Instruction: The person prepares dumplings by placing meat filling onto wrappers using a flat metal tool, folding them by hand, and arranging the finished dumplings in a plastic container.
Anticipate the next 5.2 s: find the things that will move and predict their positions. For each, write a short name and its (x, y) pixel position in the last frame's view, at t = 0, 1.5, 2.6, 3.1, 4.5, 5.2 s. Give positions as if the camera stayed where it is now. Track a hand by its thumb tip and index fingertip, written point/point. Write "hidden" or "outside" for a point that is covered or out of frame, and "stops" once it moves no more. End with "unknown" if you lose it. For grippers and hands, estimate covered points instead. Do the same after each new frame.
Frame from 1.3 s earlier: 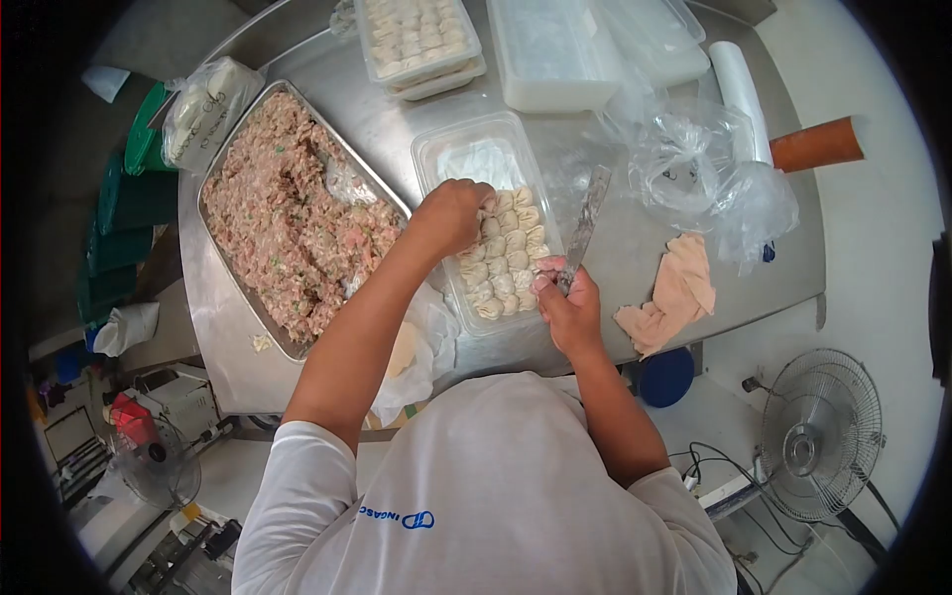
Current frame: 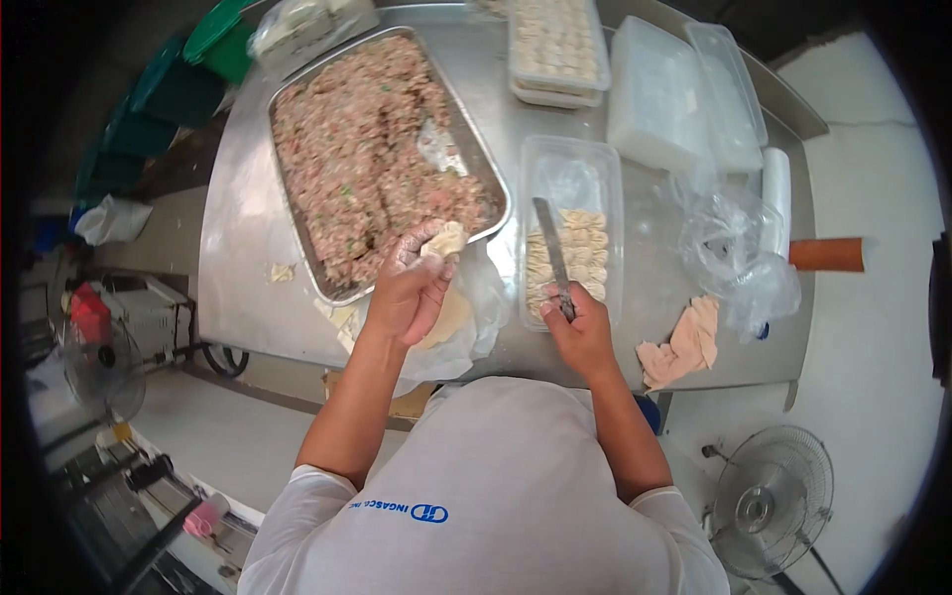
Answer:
flat metal spreader: (553, 256) (410, 281) (399, 252) (387, 257) (393, 272) (373, 302)
torn dumpling wrapper: (443, 241) (358, 261) (318, 307) (318, 307) hidden hidden
dumpling wrapper with filling: hidden hidden hidden (424, 306) (317, 327) (324, 304)
left hand: (420, 238)/(434, 219) (348, 253)/(350, 240) (290, 299)/(281, 291) (440, 335)/(439, 317) (294, 327)/(303, 305) (296, 297)/(312, 270)
right hand: (543, 303)/(547, 292) (454, 310)/(446, 293) (466, 248)/(450, 241) (426, 237)/(417, 237) (449, 274)/(426, 266) (443, 305)/(417, 291)

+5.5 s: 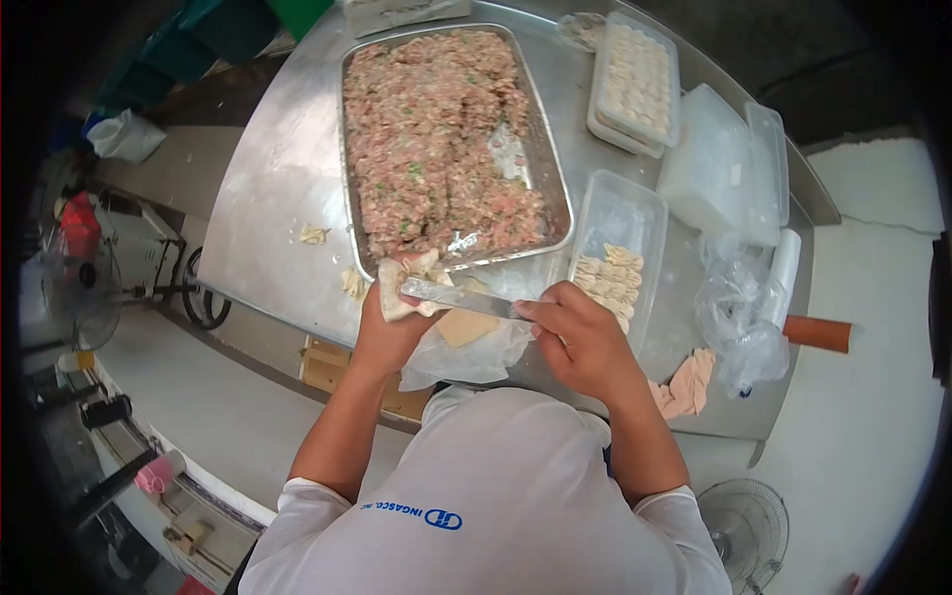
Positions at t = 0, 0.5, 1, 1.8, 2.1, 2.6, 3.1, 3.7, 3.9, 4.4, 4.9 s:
flat metal spreader: (464, 299) (559, 312) (685, 311) (659, 302) (608, 269) (518, 241) (517, 237) (501, 229) (482, 241) (460, 268) (468, 274)
dumpling wrapper with filling: (412, 286) (488, 296) (611, 344) (620, 254) hidden hidden hidden hidden hidden hidden hidden
dumpling wrapper with filling: hidden hidden hidden hidden hidden (471, 306) (466, 302) (427, 296) (377, 291) (420, 260) (412, 261)
left hand: (444, 300)/(427, 255) (509, 298)/(504, 290) (612, 339)/(640, 325) (599, 260)/(624, 248) (484, 326)/(499, 305) (476, 337)/(481, 314) (471, 335)/(479, 313) (408, 297)/(415, 296) (339, 284)/(360, 264) (386, 239)/(419, 220) (376, 244)/(406, 225)
right hand: (546, 325)/(526, 304) (577, 348)/(582, 337) (636, 334)/(630, 323) (625, 331)/(629, 317) (632, 310)/(629, 285) (581, 241)/(572, 241) (574, 232)/(560, 232) (559, 229)/(548, 228) (533, 239)/(522, 236) (528, 289)/(511, 273) (540, 297)/(529, 277)

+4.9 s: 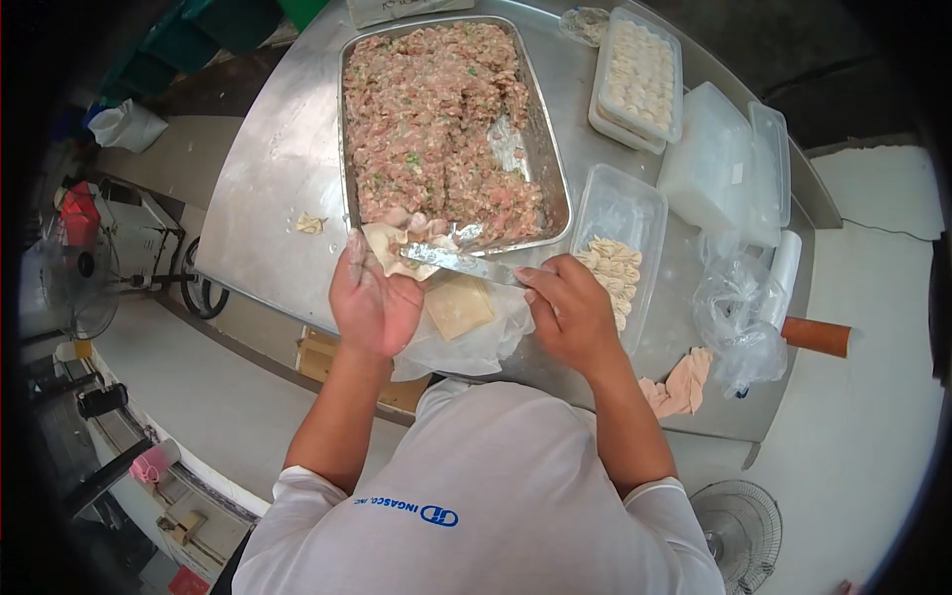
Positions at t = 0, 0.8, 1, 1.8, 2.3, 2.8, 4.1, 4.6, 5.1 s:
flat metal spreader: (463, 265) (616, 279) (668, 286) (663, 299) (617, 248) (507, 236) (467, 269) (493, 285) (467, 281)
dumpling wrapper with filling: (406, 250) (565, 298) (601, 307) (595, 245) hidden hidden hidden hidden hidden
dumpling wrapper with filling: hidden hidden hidden hidden hidden (467, 296) (449, 311) (374, 275) (404, 269)
left hand: (370, 233)/(401, 214) (575, 273)/(586, 281) (611, 301)/(617, 283) (590, 236)/(605, 235) (503, 316)/(520, 297) (473, 323)/(481, 308) (457, 314)/(458, 307) (320, 271)/(354, 239) (381, 245)/(411, 228)
right hand: (535, 289)/(524, 268) (577, 319)/(570, 308) (613, 310)/(609, 299) (626, 321)/(633, 310) (632, 304)/(632, 280) (570, 233)/(563, 237) (478, 309)/(481, 278) (504, 321)/(508, 294) (537, 314)/(519, 291)

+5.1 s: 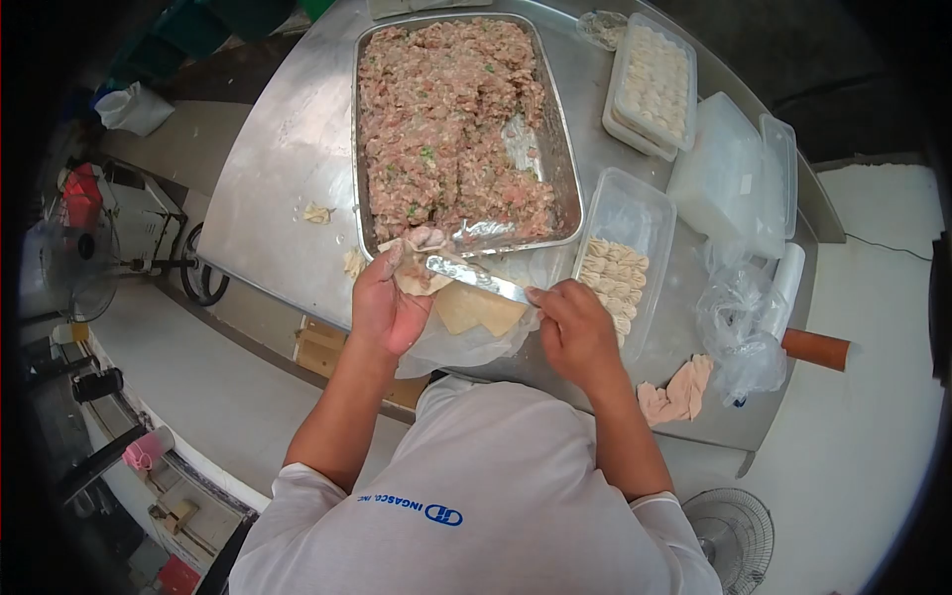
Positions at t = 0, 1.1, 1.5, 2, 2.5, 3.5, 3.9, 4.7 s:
flat metal spreader: (479, 278) (449, 263) (466, 276) (584, 316) (690, 303) (676, 315) (613, 250) (552, 234)
dumpling wrapper with filling: (418, 263) (409, 255) (412, 255) (474, 279) (612, 334) (646, 252) stops
left hand: (394, 238)/(424, 222) (367, 231)/(405, 215) (412, 252)/(421, 229) (493, 291)/(499, 270) (618, 325)/(649, 306) (635, 256)/(655, 241) (508, 324)/(534, 304) (490, 297)/(489, 279)
right hand: (548, 314)/(531, 290) (532, 273)/(511, 260) (548, 302)/(535, 282) (615, 348)/(617, 331) (634, 321)/(629, 314) (635, 330)/(641, 319) (654, 292)/(648, 266) (574, 260)/(573, 243)

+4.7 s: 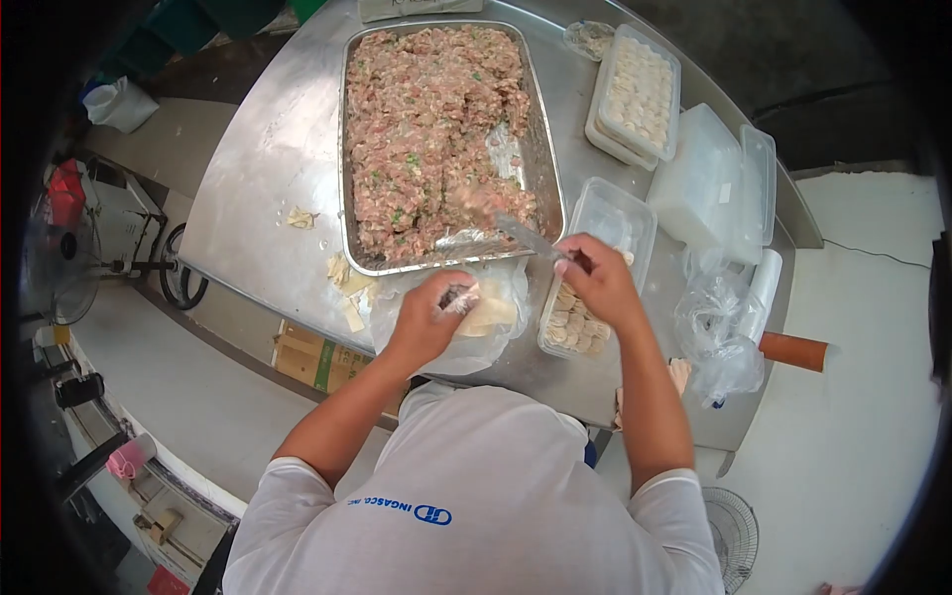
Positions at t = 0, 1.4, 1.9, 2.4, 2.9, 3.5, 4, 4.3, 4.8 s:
flat metal spreader: (535, 242) (483, 274) (489, 272) (491, 270) (499, 280) (472, 275) (508, 250) (458, 278) (487, 303)
dumpling wrapper with filling: (466, 296) (463, 319) (464, 314) (460, 314) (352, 255) (393, 242) (405, 245) (414, 253) (448, 288)
left hand: (474, 304)/(473, 286) (464, 320)/(467, 309) (465, 314)/(468, 301) (462, 321)/(466, 301) (301, 247)/(337, 208) (382, 231)/(397, 212) (381, 223)/(398, 208) (385, 229)/(411, 220) (459, 291)/(464, 256)
right hand: (557, 267)/(556, 252) (477, 311)/(491, 291) (480, 311)/(493, 291) (479, 313)/(495, 289) (493, 320)/(506, 298) (541, 312)/(524, 290) (554, 291)/(539, 262) (521, 312)/(504, 283) (553, 339)/(538, 317)

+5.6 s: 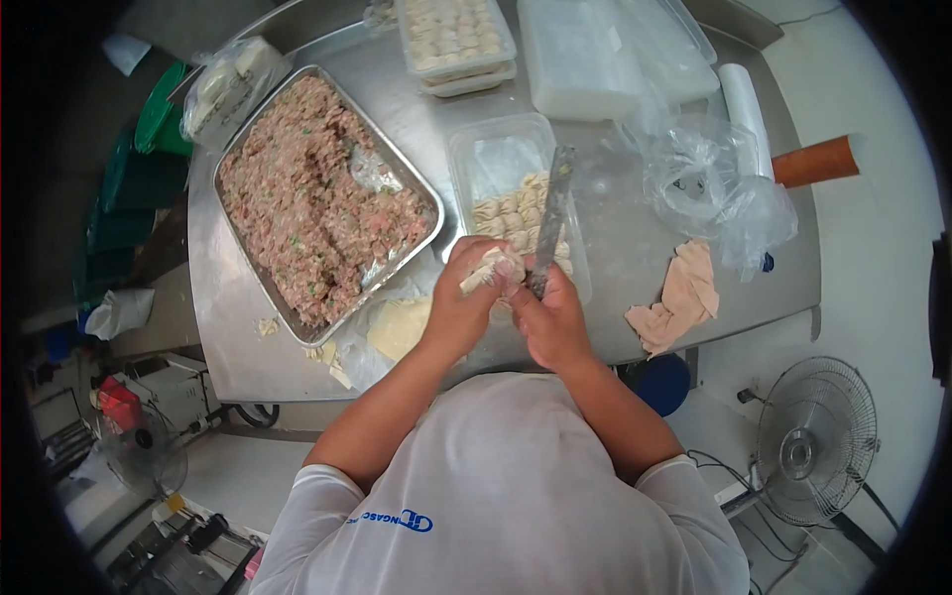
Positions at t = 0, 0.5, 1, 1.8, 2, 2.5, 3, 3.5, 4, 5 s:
flat metal spreader: (552, 216) (576, 205) (591, 213) (507, 210) (396, 244) (379, 263) (346, 317) (354, 283) (320, 327) (428, 285)
dumpling wrapper with filling: (485, 269) (547, 264) (522, 178) (516, 186) (516, 186) hidden hidden hidden hidden hidden
dumpling wrapper with filling: hidden hidden hidden (392, 319) (379, 326) (352, 360) (302, 334) (286, 351) (283, 350) (326, 319)
left hand: (505, 256)/(498, 239) (546, 272)/(559, 247) (517, 181)/(524, 163) (427, 342)/(432, 321) (417, 339)/(420, 322) (333, 351)/(348, 333) (292, 330)/(299, 302) (264, 356)/(273, 330) (262, 354)/(273, 327) (350, 300)/(347, 304)
right hand: (506, 278)/(505, 257) (563, 258)/(555, 244) (574, 258)/(574, 247) (547, 255)/(539, 238) (474, 247)/(456, 230) (423, 235)/(423, 234) (406, 303)/(382, 299) (387, 252)/(383, 256) (369, 307)/(347, 308) (455, 312)/(456, 301)

